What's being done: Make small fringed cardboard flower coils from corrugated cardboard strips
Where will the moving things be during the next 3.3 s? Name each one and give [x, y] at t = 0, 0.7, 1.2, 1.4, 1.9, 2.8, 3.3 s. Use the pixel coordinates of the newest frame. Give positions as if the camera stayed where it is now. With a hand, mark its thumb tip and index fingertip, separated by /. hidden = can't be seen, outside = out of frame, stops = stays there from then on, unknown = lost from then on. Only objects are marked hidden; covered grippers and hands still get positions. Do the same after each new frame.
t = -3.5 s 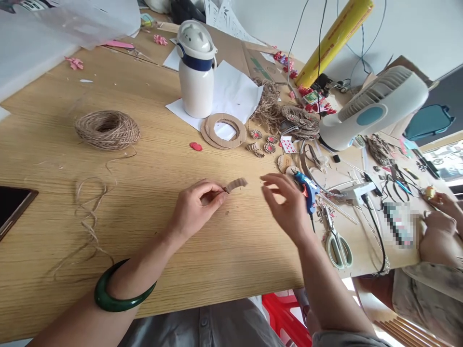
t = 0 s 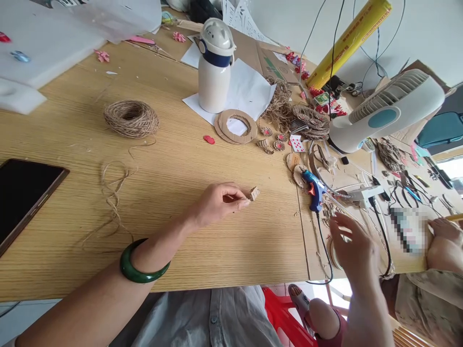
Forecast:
corrugated cardboard strip: [252, 195] [241, 181] [246, 175] [244, 177] [235, 178] [242, 173] [239, 176]
left hand: [249, 203]/[247, 207] [235, 180]/[238, 185] [242, 186]/[242, 184] [239, 186]/[241, 189] [242, 183]/[242, 191] [237, 185]/[242, 184] [243, 186]/[244, 191]
right hand: [329, 221]/[330, 213] [243, 189]/[241, 186] [243, 191]/[241, 189] [243, 189]/[241, 191] [246, 187]/[244, 193] [247, 187]/[249, 186] [244, 191]/[245, 189]

